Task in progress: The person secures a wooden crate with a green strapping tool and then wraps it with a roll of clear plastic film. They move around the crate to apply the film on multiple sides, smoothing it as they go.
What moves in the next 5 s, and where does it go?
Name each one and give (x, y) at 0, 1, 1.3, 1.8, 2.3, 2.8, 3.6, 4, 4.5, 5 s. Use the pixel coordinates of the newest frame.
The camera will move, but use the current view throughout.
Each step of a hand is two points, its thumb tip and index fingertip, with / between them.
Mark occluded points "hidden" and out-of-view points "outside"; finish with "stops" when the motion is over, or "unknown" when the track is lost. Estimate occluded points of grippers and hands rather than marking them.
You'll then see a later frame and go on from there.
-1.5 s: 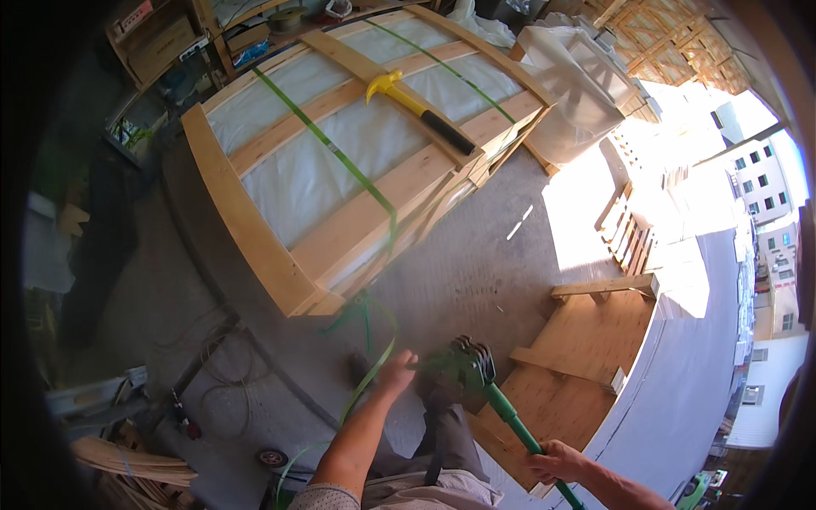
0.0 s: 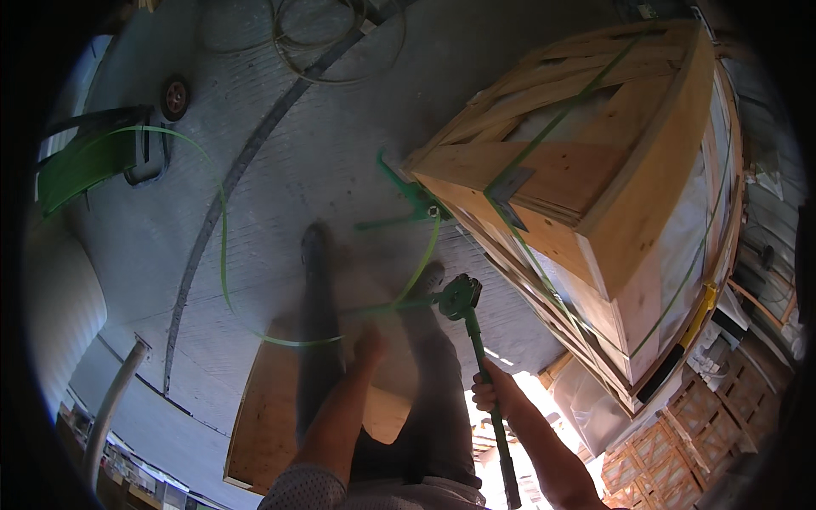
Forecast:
green long-handled strap crimper: (469, 319) (471, 277) (472, 271) (474, 268) (471, 265) (449, 253) (444, 266) (438, 265) (420, 271) (411, 277)
left hand: (383, 337)/(369, 317) (393, 287)/(387, 279) (396, 283)/(392, 280) (398, 279)/(395, 277) (399, 280)/(392, 274) (420, 284)/(415, 290) (392, 223)/(374, 239) (374, 237)/(364, 236) (464, 323)/(480, 311) (628, 247)/(649, 226)
right hand: (487, 357)/(481, 379) (478, 302)/(477, 325) (477, 292)/(473, 317) (480, 287)/(471, 311) (474, 284)/(471, 304) (462, 292)/(458, 304) (401, 377)/(402, 384) (378, 360)/(382, 366) (365, 356)/(370, 360) (361, 346)/(359, 347)

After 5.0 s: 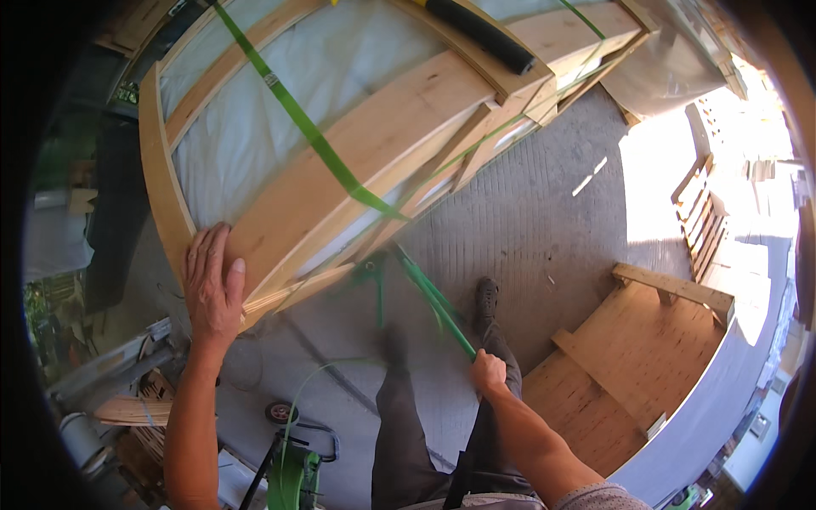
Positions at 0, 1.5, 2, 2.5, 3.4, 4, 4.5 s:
green long-handled strap crimper: (431, 296) (423, 278) (420, 279) (433, 281) (413, 338) (452, 413) (440, 453)
left hand: (235, 260)/(224, 226) (123, 286)/(120, 264) (137, 287)/(132, 264) (219, 264)/(212, 239) (241, 257)/(229, 236) (249, 247)/(238, 236) (340, 407)/(320, 379)
right hand: (477, 362)/(481, 362) (453, 329)/(458, 326) (452, 333)/(459, 328) (457, 372)/(466, 373) (415, 383)/(422, 392) (503, 475)/(513, 475) outside

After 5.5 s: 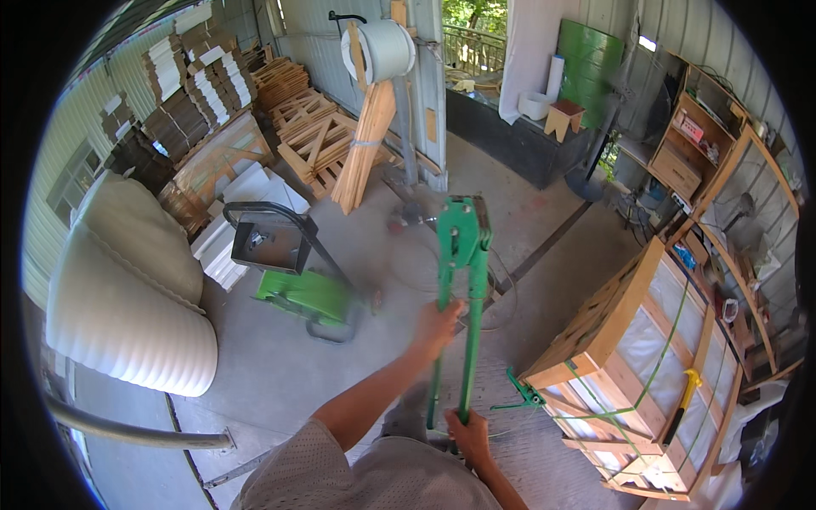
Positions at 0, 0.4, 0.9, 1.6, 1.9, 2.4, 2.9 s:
green long-handled strap crimper: (462, 274) (304, 278) (276, 270) (296, 258) hidden hidden hidden
left hand: (457, 305)/(449, 316) (300, 299)/(295, 308) (260, 278)/(257, 274) (371, 318)/(373, 311) (557, 329)/(563, 323) (606, 357)/(609, 348) (610, 348)/(615, 340)
right hand: (451, 418)/(455, 420) (492, 450)/(493, 454) (475, 488)/(475, 489) (478, 469)/(471, 470) (483, 469)/(477, 468) (439, 442)/(435, 435) (462, 438)/(456, 433)

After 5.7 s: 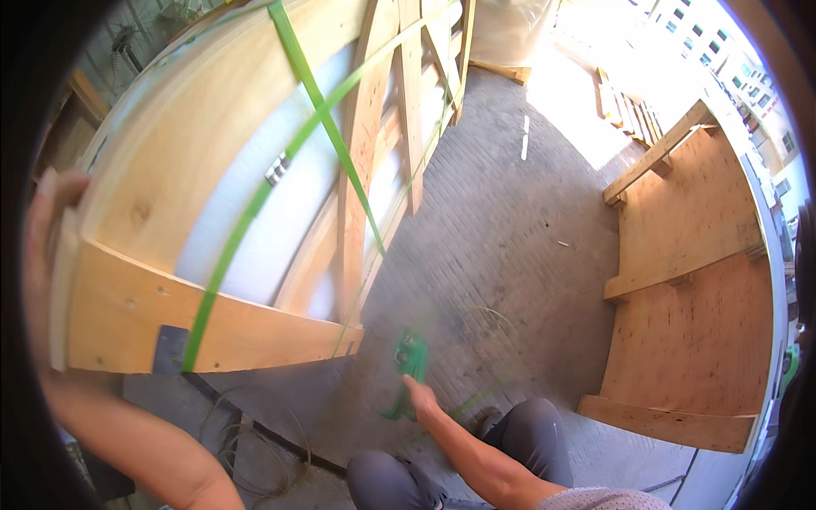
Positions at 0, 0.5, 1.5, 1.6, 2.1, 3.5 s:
green strap tensioner: (409, 363) (434, 473) hidden hidden hidden hidden
loose green plastic strap: (507, 334) (465, 381) hidden hidden hidden hidden
left hand: (67, 191)/(79, 185) (72, 218)/(79, 200) unknown
right hand: (406, 377)/(406, 391) outside unknown

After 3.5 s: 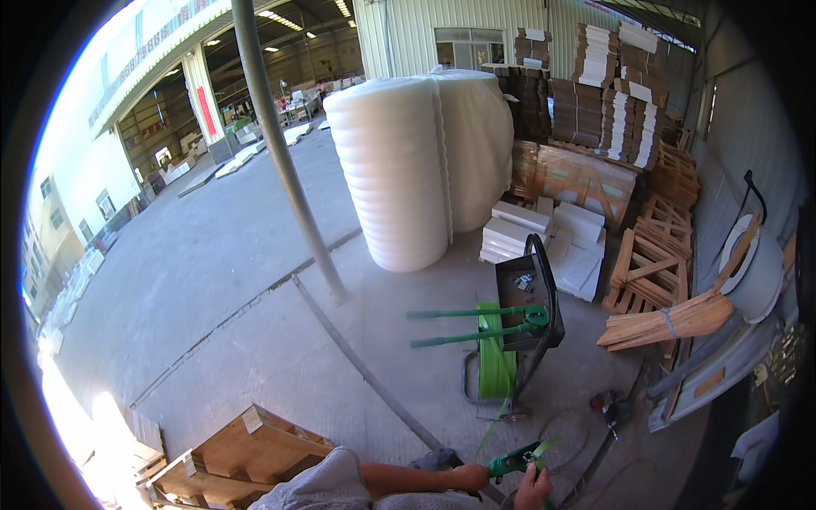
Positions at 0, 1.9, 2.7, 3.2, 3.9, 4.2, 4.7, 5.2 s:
green strap tensioner: (514, 462) (506, 281) stops
loose green plastic strap: (487, 436) (485, 421) (486, 503) (465, 505) (471, 486) (496, 463) (500, 443) (494, 433)
left hand: (485, 481)/(478, 482) (484, 373)/(481, 373) (459, 418)/(457, 424) (460, 402)/(461, 409) (449, 331)/(451, 336) (436, 382)/(434, 389) (467, 374)/(468, 382) (462, 345)/(466, 345)
right hand: (532, 468)/(540, 466) (522, 445)/(526, 443) outside outside outside (536, 500)/(530, 500) (507, 458)/(506, 460) (499, 430)/(495, 433)

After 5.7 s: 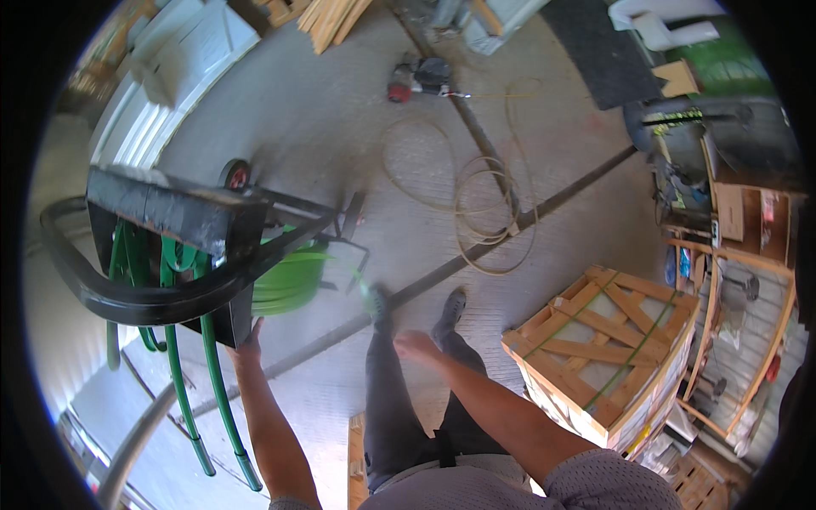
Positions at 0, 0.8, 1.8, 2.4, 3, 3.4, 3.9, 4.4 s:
yellow hammer with black grip: hidden (647, 456) (627, 439) (665, 395) outside (156, 436) (168, 354) (216, 386)
left hand: (233, 320)/(232, 306) (355, 303)/(352, 303) (443, 365)/(428, 365) (603, 384)/(590, 386) (380, 397)/(375, 404) (188, 343)/(190, 343) (189, 309)/(171, 300) (385, 318)/(379, 325)
right hand: (395, 349)/(400, 352) (544, 409)/(539, 406) (598, 453)/(597, 456) (610, 416)/(610, 416) (583, 362)/(574, 364) (565, 382)/(562, 382) (542, 401)/(535, 405) (610, 376)/(608, 374)

